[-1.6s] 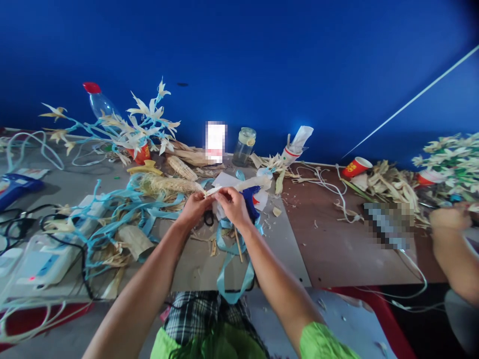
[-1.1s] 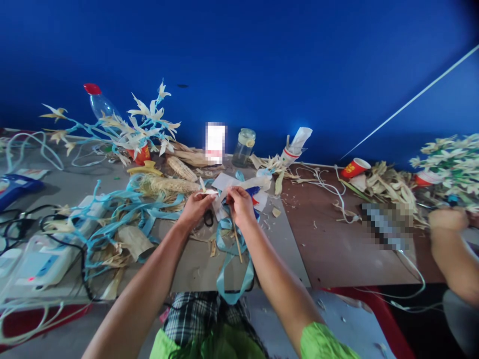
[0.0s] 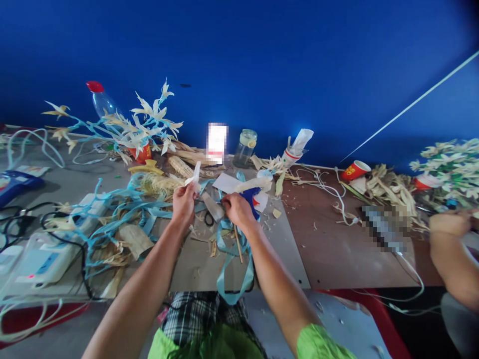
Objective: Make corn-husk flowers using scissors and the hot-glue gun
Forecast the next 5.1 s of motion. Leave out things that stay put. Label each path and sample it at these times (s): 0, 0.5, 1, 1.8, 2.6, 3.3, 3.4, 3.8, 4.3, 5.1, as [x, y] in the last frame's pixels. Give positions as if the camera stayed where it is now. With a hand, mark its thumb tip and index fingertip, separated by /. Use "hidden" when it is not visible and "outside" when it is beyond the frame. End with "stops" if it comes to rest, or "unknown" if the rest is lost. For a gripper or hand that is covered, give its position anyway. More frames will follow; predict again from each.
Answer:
corn-husk flower on a thin stem: [193, 179] [172, 177] [175, 177] [178, 179] [183, 181] [184, 182] [184, 182] [185, 179] [179, 178] [178, 178]
black-handled scissors: [209, 215] [209, 215] [209, 215] [209, 215] [215, 212] [220, 203] [225, 200] [237, 196] [215, 203] [235, 186]
long looped light-blue ribbon: [233, 261] [233, 261] [233, 261] [233, 261] [233, 261] [233, 261] [231, 253] [236, 243] [226, 252] [226, 252]
left hand: [195, 181]/[194, 194] [176, 178]/[177, 189] [177, 179]/[177, 190] [180, 180]/[180, 190] [185, 183]/[185, 187] unknown
right hand: [226, 202]/[221, 200] [211, 212]/[207, 199] [205, 221]/[205, 211] [226, 196]/[225, 197] [220, 210]/[218, 207] [223, 207]/[218, 192] [226, 204]/[222, 189] [234, 193]/[235, 186] [224, 194]/[220, 196] [246, 195]/[224, 189]

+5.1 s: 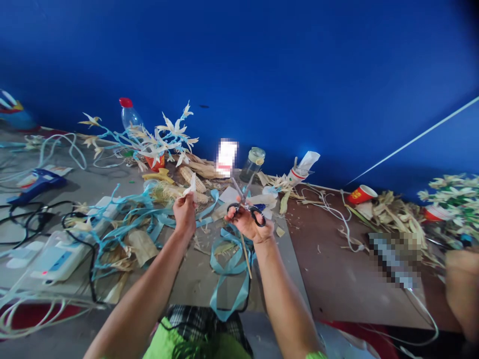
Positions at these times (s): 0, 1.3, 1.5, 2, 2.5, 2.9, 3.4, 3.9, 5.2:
corn-husk flower on a thin stem: [189, 188] [207, 196] [208, 197] [217, 208] [205, 202] [213, 203] [206, 202] [207, 203] [228, 217]
black-handled scissors: [244, 203] [219, 211] [219, 210] [247, 202] [251, 201] [251, 201] [244, 202] [254, 201] [246, 203]
left hand: [192, 192]/[192, 202] [210, 197]/[208, 203] [211, 198]/[210, 204] [225, 207]/[223, 211] [217, 200]/[215, 204] [220, 201]/[220, 208] [216, 198]/[212, 202] [216, 201]/[213, 204] [234, 226]/[236, 222]
right hand: [253, 212]/[232, 203] [214, 218]/[216, 205] [213, 219]/[215, 206] [239, 203]/[242, 196] [244, 201]/[250, 197] [243, 201]/[249, 197] [235, 204]/[242, 199] [243, 201]/[251, 194] [237, 203]/[245, 199]

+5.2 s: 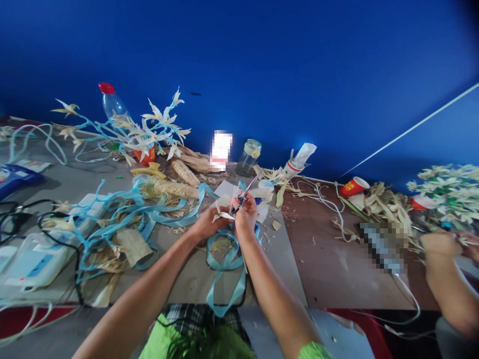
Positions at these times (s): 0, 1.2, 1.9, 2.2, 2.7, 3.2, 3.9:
corn-husk flower on a thin stem: [224, 212] [216, 209] [206, 198] [207, 198] [207, 198] [206, 198] [211, 207]
black-handled scissors: [242, 197] [237, 198] [220, 203] [219, 204] [219, 204] [219, 202] [242, 196]
left hand: [230, 221]/[232, 217] [227, 212]/[225, 213] [211, 198]/[209, 201] [211, 199]/[209, 202] [211, 199]/[209, 203] [211, 198]/[209, 202] [219, 212]/[219, 213]
right hand: [233, 198]/[241, 194] [228, 201]/[235, 194] [216, 211]/[217, 203] [214, 212]/[216, 204] [213, 211]/[215, 203] [214, 209]/[217, 202] [234, 199]/[240, 191]

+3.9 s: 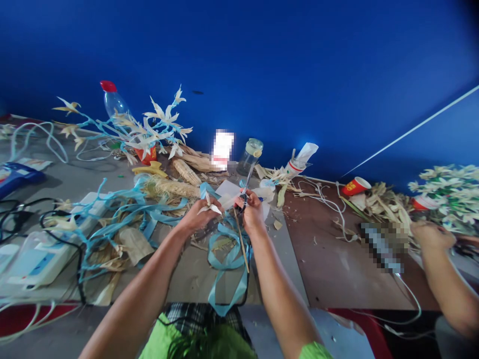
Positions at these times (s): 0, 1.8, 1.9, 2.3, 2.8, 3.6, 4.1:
corn-husk flower on a thin stem: [213, 206] [200, 194] [195, 193] [189, 190] stops
black-handled scissors: [244, 195] hidden hidden [227, 207] [229, 208] [227, 210] [232, 207]
left hand: [221, 212]/[220, 212] [210, 193]/[206, 197] [206, 191]/[201, 195] [200, 189]/[194, 194] [202, 190]/[197, 195] [199, 189]/[196, 196] [198, 187]/[196, 192]

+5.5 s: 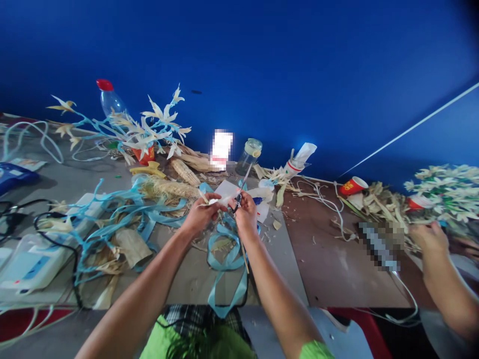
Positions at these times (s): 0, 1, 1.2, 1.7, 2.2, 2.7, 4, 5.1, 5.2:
corn-husk flower on a thin stem: [213, 201] [205, 200] [194, 190] [204, 199] [195, 194] [189, 191] [198, 197] [206, 201] [207, 201]
black-handled scissors: [239, 196] [233, 196] [229, 197] [233, 199] [222, 205] [212, 211] [225, 200] [220, 210] [216, 212]
left hand: [224, 203]/[220, 199] [216, 201]/[213, 202] [206, 192]/[201, 195] [220, 198]/[214, 202] [209, 193]/[203, 199] [199, 189]/[195, 195] [208, 191]/[204, 200] [215, 200]/[214, 202] [214, 199]/[214, 202]
right hand: [230, 200]/[237, 190] [230, 203]/[228, 195] [228, 205]/[225, 198] [225, 204]/[231, 193] [218, 210]/[219, 200] [210, 220]/[210, 207] [223, 207]/[223, 197] [217, 220]/[216, 213] [216, 220]/[215, 211]

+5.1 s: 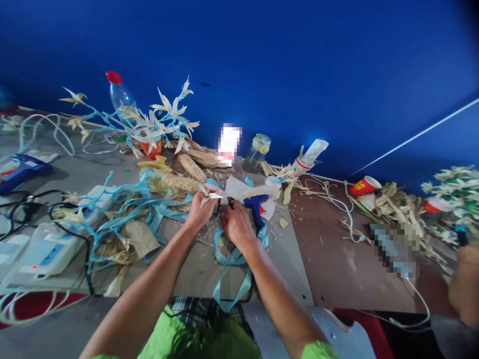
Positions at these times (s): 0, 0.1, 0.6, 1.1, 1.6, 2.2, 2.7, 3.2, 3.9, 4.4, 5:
corn-husk flower on a thin stem: [213, 196] [213, 196] [216, 197] [223, 204] [227, 201] [238, 204] stops
left hand: [221, 196]/[220, 198] [220, 195]/[221, 198] [222, 198]/[222, 201] [227, 208]/[229, 209] [231, 209]/[232, 204] [236, 209]/[234, 209] [235, 211]/[233, 209] [235, 214]/[232, 209] [233, 213]/[233, 203] stops
right hand: [223, 216]/[222, 209] [222, 215]/[221, 207] [222, 212]/[220, 206] [236, 197]/[232, 195] [244, 194]/[244, 195] [249, 191]/[250, 193] [250, 192]/[252, 194] [251, 191]/[253, 194] [244, 195]/[246, 196] stops

